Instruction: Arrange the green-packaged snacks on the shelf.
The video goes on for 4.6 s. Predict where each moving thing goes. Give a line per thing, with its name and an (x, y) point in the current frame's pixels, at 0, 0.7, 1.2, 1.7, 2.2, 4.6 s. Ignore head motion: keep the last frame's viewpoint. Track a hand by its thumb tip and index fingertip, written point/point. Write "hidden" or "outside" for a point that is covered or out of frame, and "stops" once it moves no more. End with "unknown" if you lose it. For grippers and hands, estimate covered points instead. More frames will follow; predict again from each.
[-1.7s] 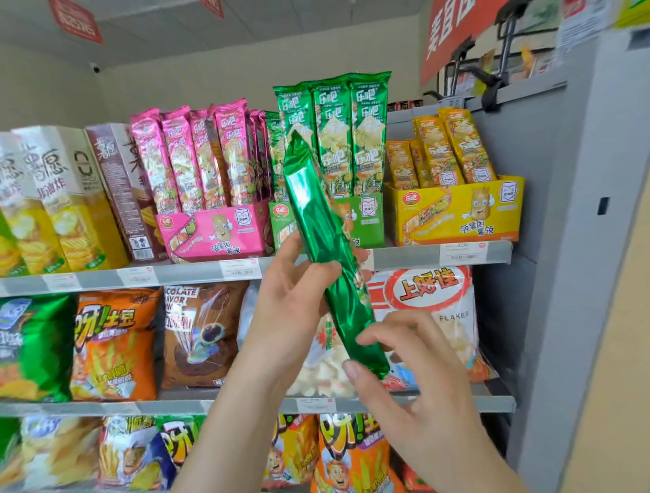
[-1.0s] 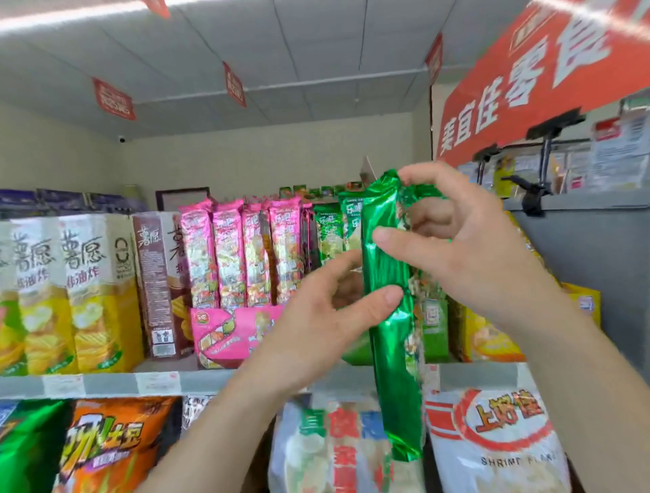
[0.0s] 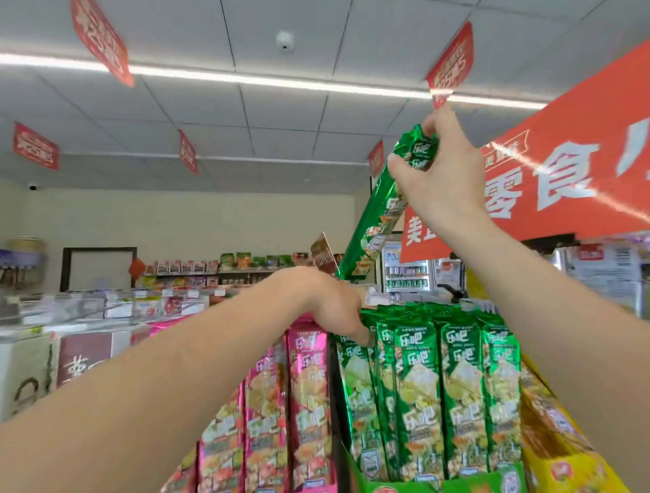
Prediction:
green snack packet: (384, 206) (382, 271) (379, 270) (375, 321) hidden hidden
green snack packet: (361, 407) (359, 413) (362, 414) (366, 418) (361, 420) hidden
left hand: (377, 338)/(348, 325) (363, 347)/(359, 312) (375, 344)/(351, 331) (384, 341)/(369, 312) (372, 364)/(347, 322) outside/(338, 477)
right hand: (392, 154)/(419, 138) (368, 241)/(377, 223) (358, 237)/(374, 222) (349, 285)/(371, 312) (380, 358)/(364, 302) unknown

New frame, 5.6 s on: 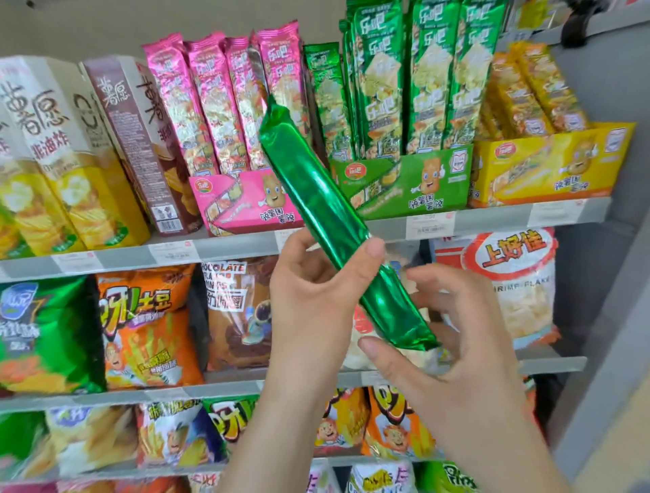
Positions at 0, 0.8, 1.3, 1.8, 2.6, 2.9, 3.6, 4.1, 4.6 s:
green snack packet: (340, 229) (345, 237) (261, 193) (242, 156) outside outside (310, 72) (326, 67) (326, 67)
green snack packet: (330, 110) (330, 110) (330, 110) (330, 110) (330, 110) (330, 110) (330, 110) (323, 105) outside
left hand: (383, 245)/(358, 234) (397, 290)/(340, 251) (294, 213)/(290, 181) (289, 163)/(266, 125) outside outside (330, 21)/(333, 31) (324, 71)/(341, 31) outside
right hand: (366, 344)/(401, 278) (430, 337)/(384, 304) (344, 300)/(332, 287) (329, 283)/(334, 241) outside outside (315, 42)/(328, 27) (309, 51)/(333, 28) outside/(324, 16)

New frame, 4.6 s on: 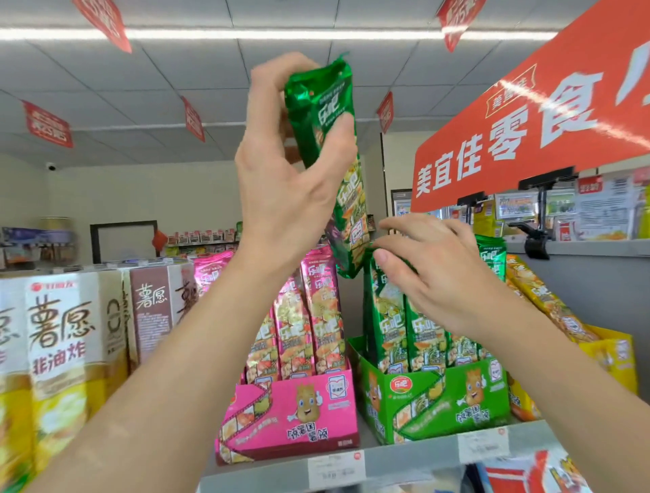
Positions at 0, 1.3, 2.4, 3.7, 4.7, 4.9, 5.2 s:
green snack packet: (333, 173) outside outside (428, 465) (374, 398) (373, 365) (334, 255)
left hand: (340, 117)/(317, 81) (514, 418)/(480, 388) outside outside/(402, 433) (350, 370)/(318, 323) (356, 294)/(328, 233) (308, 167)/(287, 136)
right hand: (380, 248)/(364, 248) outside outside outside outside outside (442, 303)/(429, 273)

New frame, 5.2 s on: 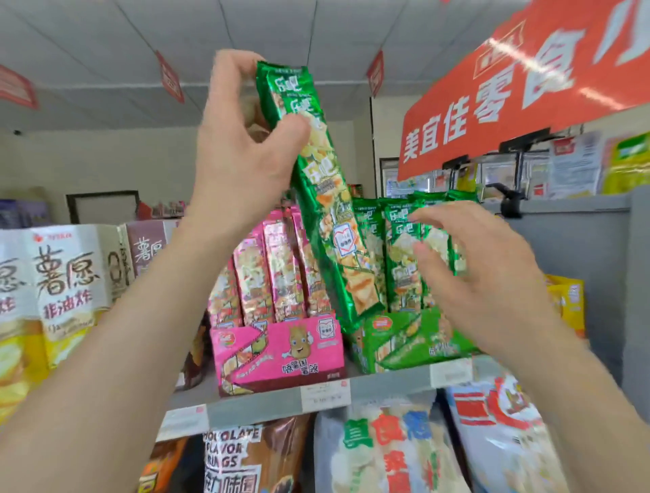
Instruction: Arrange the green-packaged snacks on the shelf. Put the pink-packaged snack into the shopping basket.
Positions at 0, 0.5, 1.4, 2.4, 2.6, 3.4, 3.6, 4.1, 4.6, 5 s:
green snack packet: (323, 198) (301, 80) (345, 223) (353, 257) (353, 257) (353, 257) (353, 257) hidden hidden hidden
green cardboard display box: (411, 341) (411, 341) (411, 341) (411, 341) (411, 341) (412, 323) (411, 322) (415, 316) stops
pink snack packet: (313, 280) (313, 280) (313, 280) (313, 280) (313, 280) (313, 280) (313, 280) (315, 263) (337, 212) (362, 289)
left hand: (299, 118)/(278, 85) (286, 1)/outside (341, 154)/(330, 159) (350, 227)/(358, 208) (351, 225)/(369, 196) (369, 325)/(381, 307) (318, 311)/(316, 296) (296, 332)/(288, 307) (293, 330)/(292, 304) (291, 312)/(304, 292)
right hand: (419, 246)/(409, 221) (358, 222)/(353, 201) (358, 225)/(354, 205) (430, 233)/(440, 205) (440, 323)/(442, 301) (435, 299)/(439, 296) (440, 285)/(440, 291) (313, 262)/(326, 240) (325, 214)/(325, 197) (358, 261)/(352, 253)

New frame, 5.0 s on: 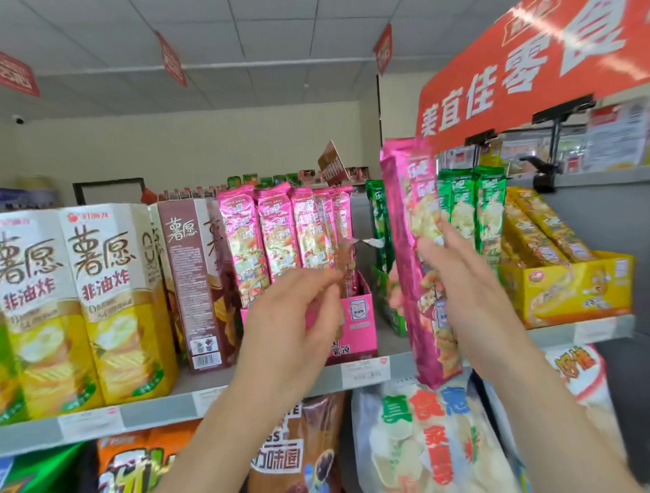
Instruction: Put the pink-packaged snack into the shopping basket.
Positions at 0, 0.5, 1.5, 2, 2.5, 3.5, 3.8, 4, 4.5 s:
pink snack packet: (421, 262) (408, 414) (509, 404) (530, 399) (535, 383) (488, 389) (513, 373) (520, 387) (543, 326)
left hand: (334, 289)/(345, 270) (345, 284)/(358, 285) (455, 293)/(449, 295) (492, 318)/(448, 271) (518, 333)/(451, 296) unknown
right hand: (407, 236)/(411, 225) (403, 375)/(365, 337) (568, 470)/(509, 430) outside/(569, 424) (636, 482)/(606, 420) (543, 487)/(512, 398) (527, 413)/(502, 379) (530, 394)/(507, 389) (521, 270)/(505, 272)

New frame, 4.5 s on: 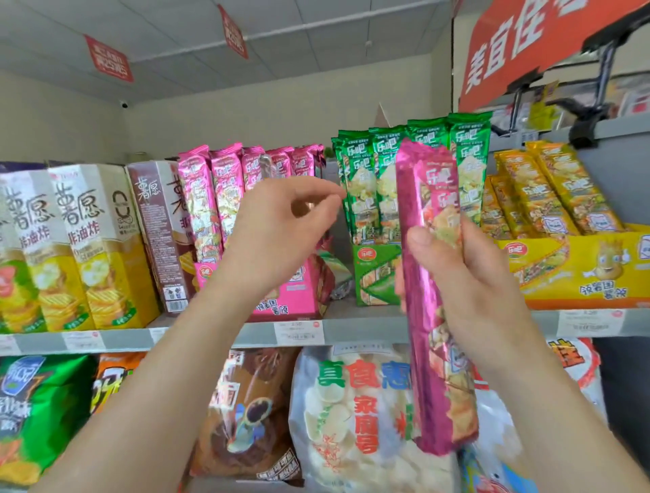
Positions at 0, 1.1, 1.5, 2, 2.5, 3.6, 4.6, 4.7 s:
pink snack packet: (437, 300) (330, 147) (304, 212) stops
torn pink snack packet: (258, 168) (258, 168) (258, 168) (239, 210) (226, 199) (212, 181) (182, 334) (192, 365)
left hand: (330, 192)/(347, 195) (268, 184)/(270, 186) (263, 181)/(256, 175) (265, 179)/(257, 166) (256, 163)/(248, 153) (212, 94)/(218, 87) (155, 245)/(166, 266) (173, 268)/(177, 277)
right hand: (409, 232)/(400, 235) (290, 106)/(344, 74) (274, 153)/(299, 170) (288, 181)/(284, 150) (225, 222)/(273, 196) (278, 231)/(257, 216) (281, 398)/(282, 336) (295, 435)/(299, 364)

